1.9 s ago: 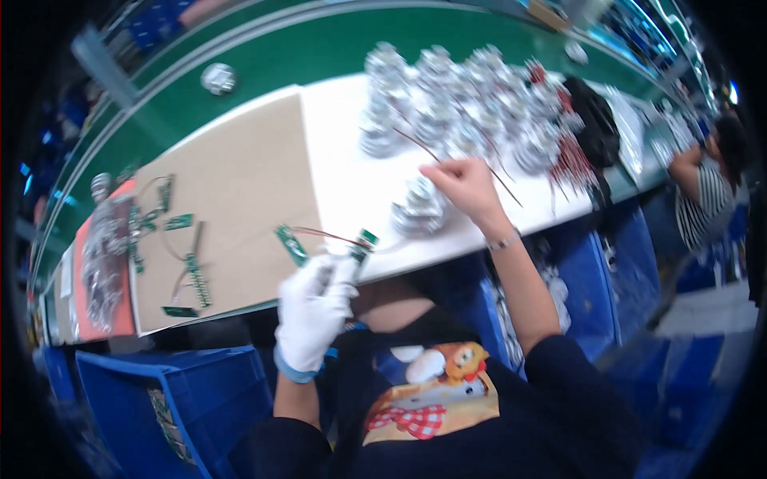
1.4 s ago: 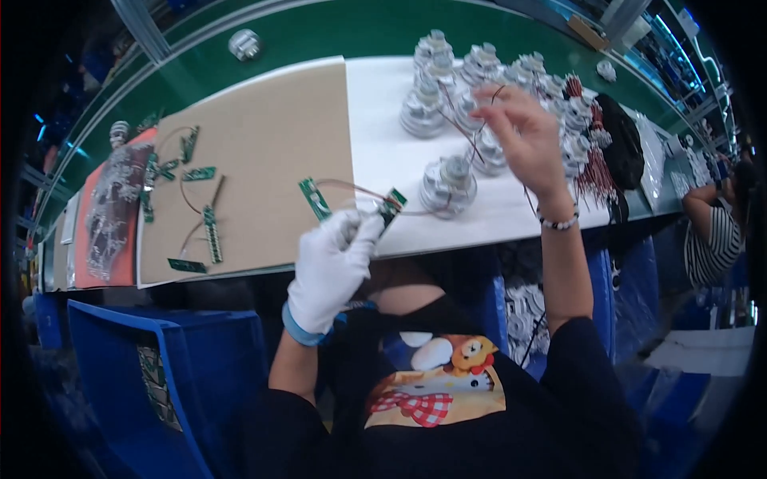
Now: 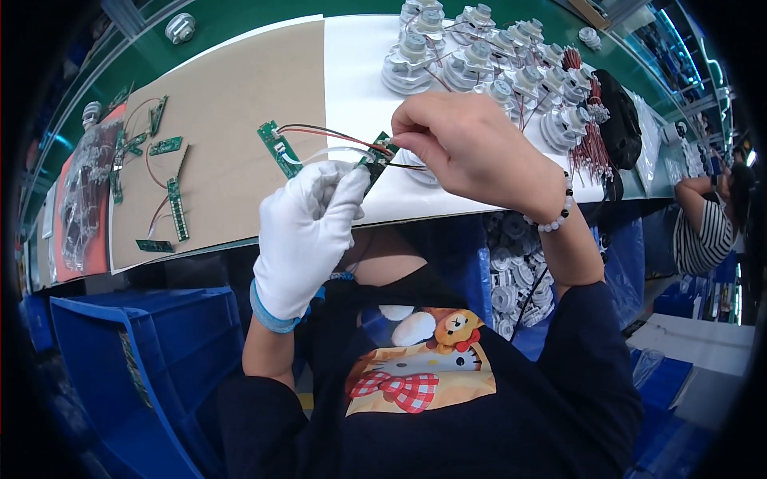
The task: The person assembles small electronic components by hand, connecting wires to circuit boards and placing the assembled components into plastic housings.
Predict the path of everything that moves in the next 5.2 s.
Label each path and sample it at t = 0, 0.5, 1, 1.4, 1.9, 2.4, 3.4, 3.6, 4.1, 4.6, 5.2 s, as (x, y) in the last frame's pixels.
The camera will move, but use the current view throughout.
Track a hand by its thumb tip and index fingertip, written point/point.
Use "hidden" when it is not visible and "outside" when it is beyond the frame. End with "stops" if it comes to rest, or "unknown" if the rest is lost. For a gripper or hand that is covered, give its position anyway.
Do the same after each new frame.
white motor housing assembly: (417, 168) (417, 168) (417, 168) (417, 168) (361, 109) outside (165, 20) stops
wired pair of green circuit boards: (328, 151) (320, 165) (317, 191) (290, 120) (359, 48) outside (145, 39) stops
white motor housing assembly: (181, 29) (181, 29) (181, 29) (181, 29) (181, 29) (181, 29) (102, 75) (95, 93) hidden hidden (330, 100)
white motor housing with circuit boards: (91, 115) (91, 115) (91, 115) (91, 115) (91, 115) (91, 115) (91, 115) (87, 120) (106, 69) (95, 81) (95, 81)
left hand: (359, 182)/(357, 181) (360, 194)/(350, 189) (360, 201)/(358, 190) (302, 135)/(284, 107) (375, 96)/(363, 72) outside (120, 72)/(113, 97) (106, 89)/(96, 129) (84, 63)/(93, 60) unknown
right hand: (402, 141)/(407, 133) (401, 155)/(403, 142) (394, 173)/(390, 154) (512, 119)/(524, 89) (439, 200)/(444, 160) (283, 227)/(262, 189) (287, 215)/(263, 177) (292, 209)/(269, 180) (282, 210)/(260, 181) (270, 207)/(252, 180) (324, 231)/(319, 221)

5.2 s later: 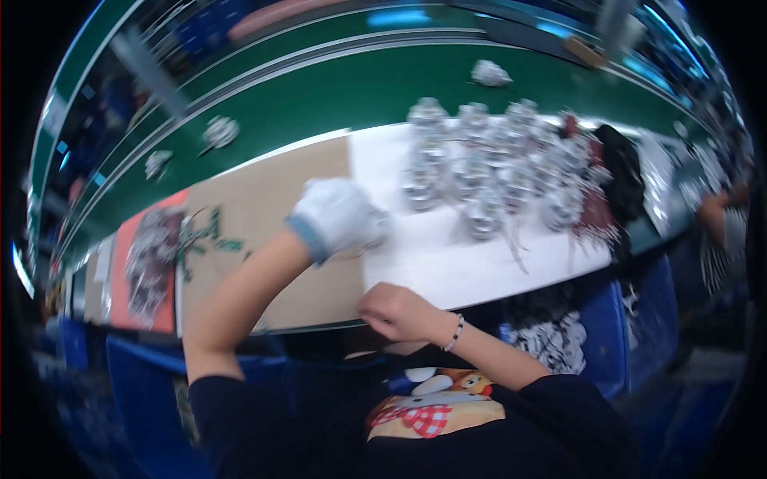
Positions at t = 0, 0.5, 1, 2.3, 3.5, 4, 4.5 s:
white motor housing assembly: (369, 225) (391, 220) stops
white motor housing assembly: (490, 74) (490, 74) (490, 74) (446, 245) (440, 253) stops
left hand: (379, 229)/(348, 225) (366, 195)/(328, 182) (349, 303)/(348, 294) (346, 285)/(341, 276) unknown
right hand: (370, 318)/(366, 311) (538, 253)/(537, 233) (487, 69)/(482, 57) (434, 264)/(429, 245) unknown

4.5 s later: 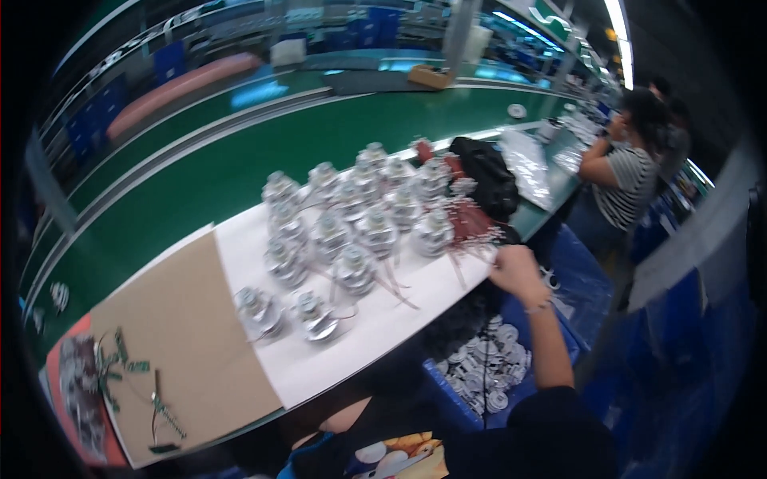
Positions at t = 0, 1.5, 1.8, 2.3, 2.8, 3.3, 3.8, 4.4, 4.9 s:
white motor housing assembly: (314, 316) (314, 316) (327, 326) (324, 324) (311, 325) (331, 320) (330, 325) (333, 323) (325, 342)
red and black wire: hidden (372, 348) (356, 340) (342, 333) (344, 333) (346, 334) (348, 334) (373, 356) (374, 382)
right hand: (491, 266)/(497, 265) (373, 318)/(368, 318) (356, 340)/(353, 337) (343, 338)/(342, 337) (335, 341)/(337, 343) (350, 332)/(351, 335) (348, 336)/(347, 337) (346, 333)/(343, 338) (402, 345)/(397, 327)

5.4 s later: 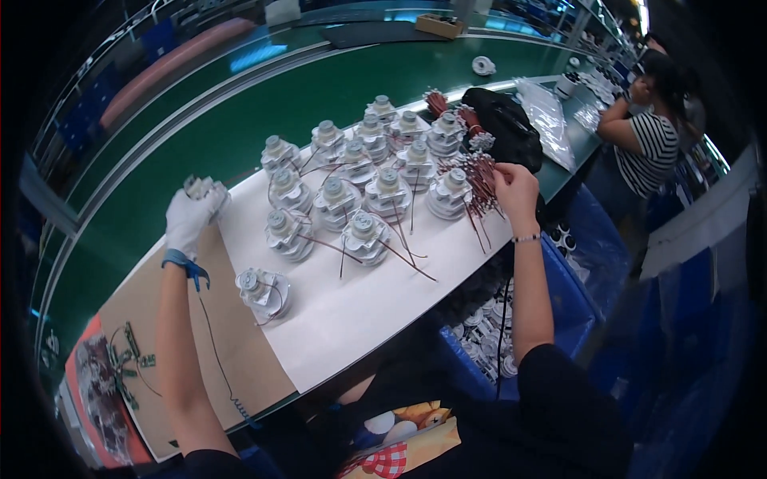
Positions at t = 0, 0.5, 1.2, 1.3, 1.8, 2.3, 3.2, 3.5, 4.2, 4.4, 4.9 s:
white motor housing assembly: (264, 293) (264, 293) (264, 293) (264, 293) (264, 293) (304, 315) (305, 312) (306, 310) (314, 306) (324, 301) (344, 288)
white motor housing assembly: (207, 198) (235, 190) stops
red and black wire: hidden hidden (495, 200) (422, 273) (357, 321) (333, 313) (330, 323) (328, 316) (329, 319) (369, 334) (391, 320)
left hand: (220, 190)/(211, 189) (213, 199)/(193, 188) (206, 294)/(189, 261) (323, 330)/(305, 296) (227, 307)/(231, 256) (295, 329)/(282, 289) (321, 328)/(289, 283) (322, 327)/(290, 283) (326, 326)/(297, 282) (333, 318)/(302, 273) (176, 390)/(159, 388)
right hand: (496, 170)/(497, 166) (489, 184)/(492, 181) (495, 192)/(492, 184) (425, 278)/(424, 269) (338, 331)/(334, 327) (332, 321)/(331, 321) (332, 329)/(330, 326) (330, 320)/(327, 325) (329, 318)/(327, 325) (356, 331)/(343, 329) (387, 352)/(385, 353)

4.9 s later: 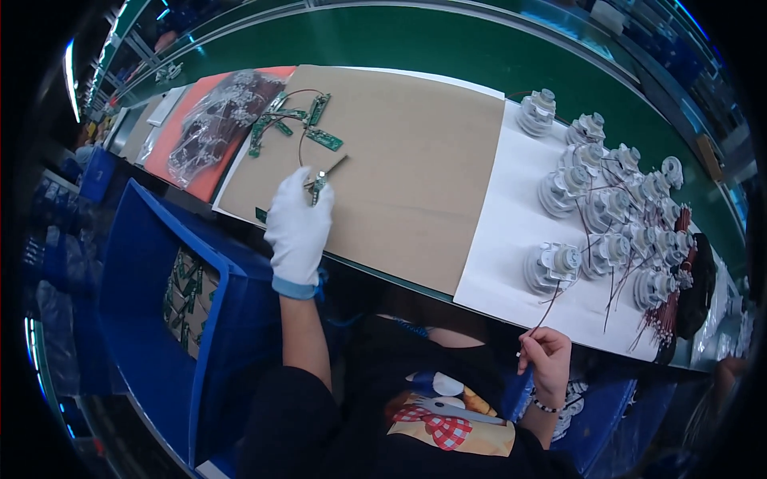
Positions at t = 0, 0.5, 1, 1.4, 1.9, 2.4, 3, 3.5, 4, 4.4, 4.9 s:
white motor housing assembly: (551, 267) (551, 270) (505, 145) (517, 141) (530, 143) stops
white motor housing assembly: (671, 171) (671, 171) (671, 171) (671, 171) (634, 144) (651, 94) (524, 249) (542, 251) stops
red and black wire: (541, 321) (543, 329) (540, 209) (547, 193) (556, 173) stops
red and black wire: hidden hidden hidden hidden hidden hidden hidden (667, 320) (580, 354) (500, 329) (526, 327)
left hand: (329, 186)/(311, 168) (544, 303)/(568, 240) (526, 146)/(505, 122) (518, 139)/(509, 101) (435, 166)/(421, 122) (423, 173)/(396, 116) (528, 258)/(526, 211) (513, 245)/(484, 188) (544, 346)/(555, 280) (517, 324)/(509, 320) (525, 329)/(526, 322)
right hand: (524, 340)/(521, 339) (567, 311)/(567, 304) (645, 373)/(624, 347) (659, 164)/(663, 159) (629, 160)/(632, 127) (634, 98)/(671, 87) (633, 315)/(642, 308) (675, 316)/(675, 320) (588, 349)/(590, 349) (507, 360)/(514, 357) (508, 342)/(513, 342)

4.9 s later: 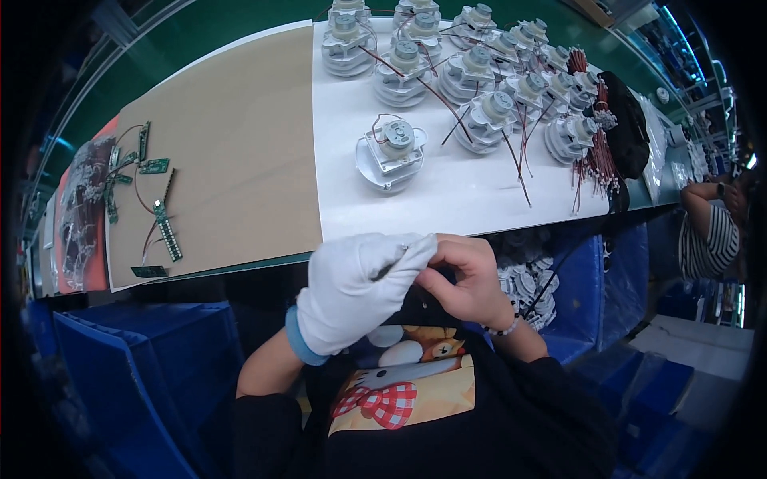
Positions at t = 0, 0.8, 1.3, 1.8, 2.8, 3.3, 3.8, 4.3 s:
white motor housing assembly: (391, 152) (391, 152) (412, 153) (411, 154) (415, 154) (406, 148) (417, 161) (417, 161)
wired pair of green circuit boards: (159, 245) (159, 245) (159, 245) (159, 245) (159, 245) (159, 245) (159, 243) (307, 196)
red and black wire: (424, 245) (472, 217) (411, 196) (426, 181) (427, 181) (427, 169) (477, 207) (449, 219)
left hand: (417, 251)/(417, 241) (338, 130)/(346, 114) (394, 177)/(396, 118) (412, 182)/(412, 122) (414, 183)/(416, 126) (412, 181)/(413, 119) (181, 233)/(173, 235) (336, 232)/(334, 214)
right hand: (412, 272)/(418, 268) (476, 203)/(470, 185) (412, 208)/(405, 202) (426, 191)/(432, 187) (427, 184)/(426, 186) (423, 173)/(420, 171) (481, 230)/(468, 231) (433, 260)/(425, 267)

